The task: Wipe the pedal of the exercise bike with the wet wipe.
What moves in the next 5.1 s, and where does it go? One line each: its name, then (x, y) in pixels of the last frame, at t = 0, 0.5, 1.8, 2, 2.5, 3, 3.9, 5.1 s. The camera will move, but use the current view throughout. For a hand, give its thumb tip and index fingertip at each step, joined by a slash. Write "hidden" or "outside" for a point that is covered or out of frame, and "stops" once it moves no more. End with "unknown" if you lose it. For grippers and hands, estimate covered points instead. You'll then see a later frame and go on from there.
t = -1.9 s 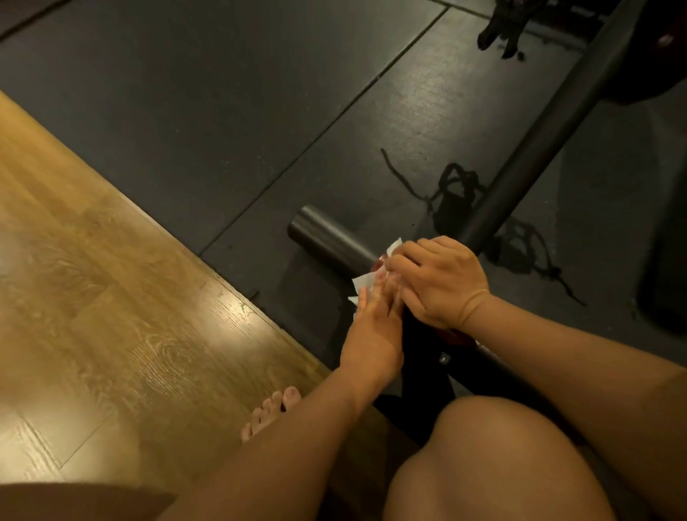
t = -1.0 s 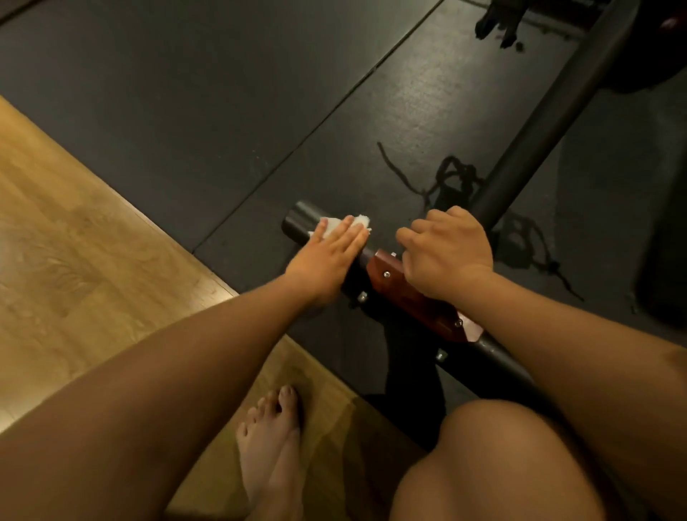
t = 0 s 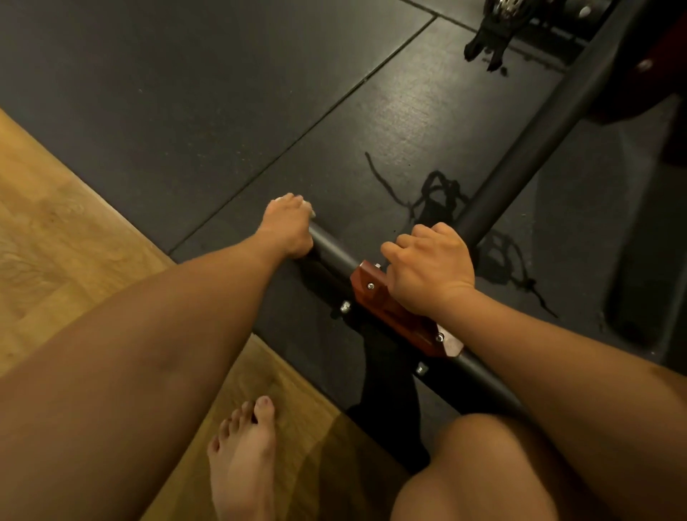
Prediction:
white wet wipe: (292, 206) (265, 226) (326, 245) (310, 229) (288, 212) (289, 215) (317, 244) (332, 251)
left hand: (305, 236)/(311, 209) (284, 246)/(277, 237) (349, 268)/(361, 244) (345, 250)/(345, 235) (321, 230)/(320, 223) (332, 227)/(328, 235) (346, 264)/(350, 241) (345, 287)/(353, 248)
right hand: (385, 260)/(393, 263) (383, 258)/(395, 262) (385, 261)/(401, 265) (385, 262)/(399, 266) (390, 264)/(403, 267) (388, 263)/(402, 269) (374, 263)/(370, 212) (382, 265)/(384, 234)

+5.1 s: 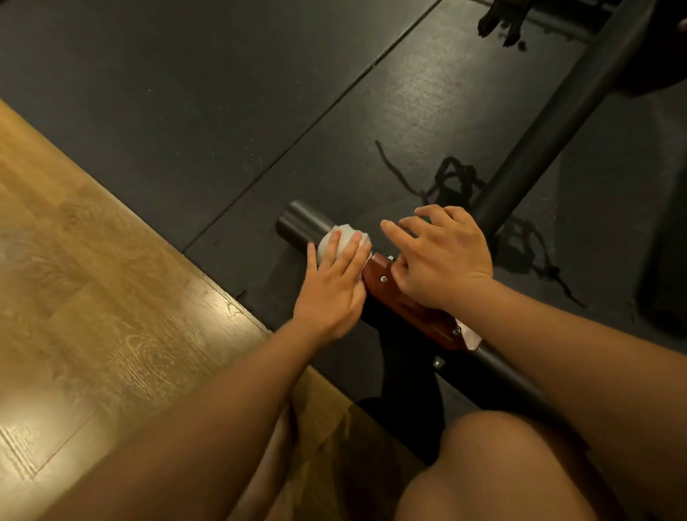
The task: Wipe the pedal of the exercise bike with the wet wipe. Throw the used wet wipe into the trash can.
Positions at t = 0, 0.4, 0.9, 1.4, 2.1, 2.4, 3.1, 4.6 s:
white wet wipe: (343, 244) (371, 276) (381, 263) (336, 237) (332, 236) (305, 215) hidden hidden
left hand: (358, 280)/(364, 240) (389, 296)/(392, 254) (391, 309)/(405, 238) (365, 303)/(361, 225) (336, 275)/(351, 221) (292, 233)/(300, 201) unknown
right hand: (395, 257)/(396, 224) (401, 249)/(399, 235) (441, 359)/(466, 302) (456, 370)/(468, 310) (458, 376)/(466, 313) (457, 380)/(466, 312) unknown

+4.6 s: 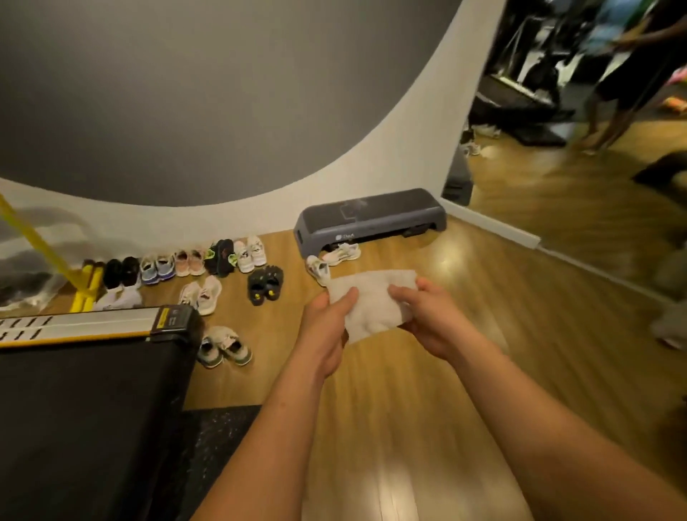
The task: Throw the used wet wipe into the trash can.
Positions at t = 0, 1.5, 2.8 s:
white wet wipe: (371, 302) (685, 171) outside
left hand: (357, 292)/(356, 286) (668, 170)/(670, 167) outside
right hand: (387, 290)/(385, 283) outside outside

